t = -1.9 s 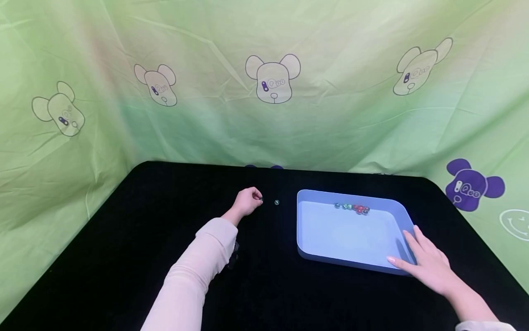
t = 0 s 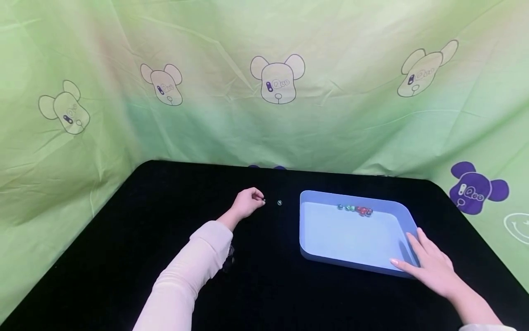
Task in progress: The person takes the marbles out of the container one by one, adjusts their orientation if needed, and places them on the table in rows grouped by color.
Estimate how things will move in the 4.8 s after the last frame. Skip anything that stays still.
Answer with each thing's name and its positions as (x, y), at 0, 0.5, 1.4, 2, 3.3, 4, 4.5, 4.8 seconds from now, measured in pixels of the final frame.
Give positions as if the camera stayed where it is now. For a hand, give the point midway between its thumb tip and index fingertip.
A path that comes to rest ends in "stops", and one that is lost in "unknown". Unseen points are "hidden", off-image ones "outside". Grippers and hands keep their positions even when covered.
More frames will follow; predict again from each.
left hand: (278, 200) (284, 203) (313, 205) (330, 204) (348, 208) (357, 205) (359, 202) (356, 201)

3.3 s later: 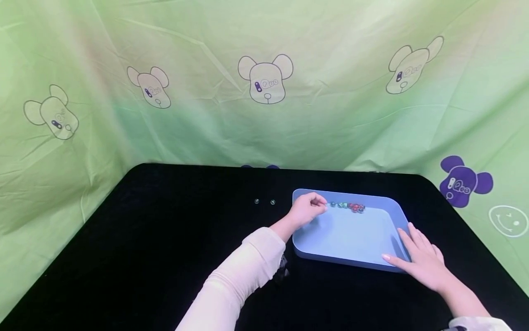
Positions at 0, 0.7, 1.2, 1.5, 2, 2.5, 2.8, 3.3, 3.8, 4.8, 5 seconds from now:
left hand: (340, 206) (349, 203) (350, 200) (348, 198) (349, 198) (349, 197) (348, 196) (347, 198) (347, 201) (344, 204) (343, 203)

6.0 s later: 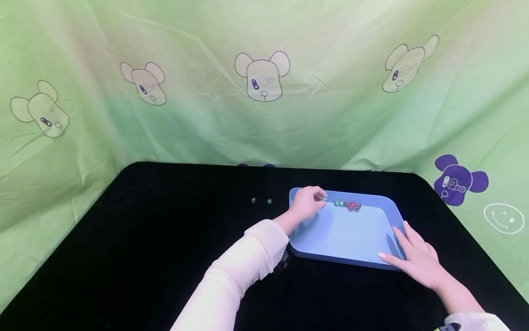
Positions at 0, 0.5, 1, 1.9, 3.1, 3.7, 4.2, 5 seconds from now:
dark green glass marble: (325, 199) (318, 197) (307, 196) (282, 198) (251, 197) (240, 195) (236, 196) (236, 197)
left hand: (339, 199) (334, 199) (322, 198) (297, 199) (267, 198) (256, 195) (251, 195) (251, 197)

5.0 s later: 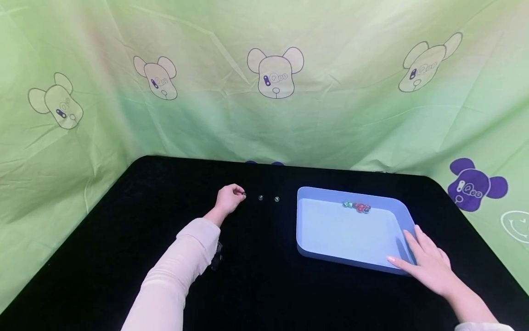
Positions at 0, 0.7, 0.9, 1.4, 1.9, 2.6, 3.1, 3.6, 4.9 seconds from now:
left hand: (259, 195) (259, 195) (259, 195) (259, 195) (258, 194) (277, 196) (298, 199) (320, 200) (353, 199)

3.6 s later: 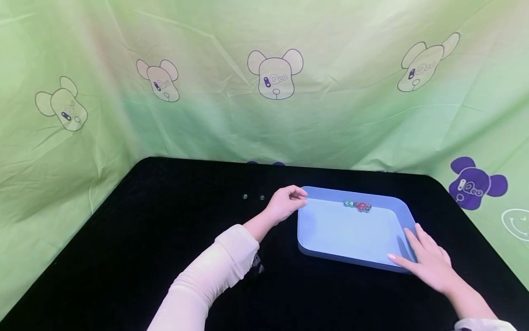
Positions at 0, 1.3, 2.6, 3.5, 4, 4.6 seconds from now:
left hand: (320, 199) (353, 198) (361, 199) stops

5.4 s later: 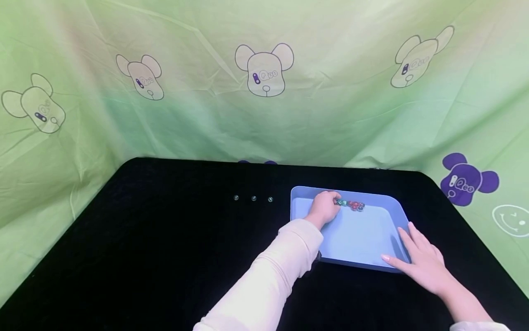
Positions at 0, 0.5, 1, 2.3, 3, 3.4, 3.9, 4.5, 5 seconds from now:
bright green glass marble: (340, 202) (339, 202) (338, 203) (333, 201) (329, 199) (325, 202) (317, 206) (295, 207) (276, 210)
left hand: (354, 202) (354, 203) (354, 204) (346, 203) (343, 201) (340, 204) (333, 208) (311, 209) (291, 211)

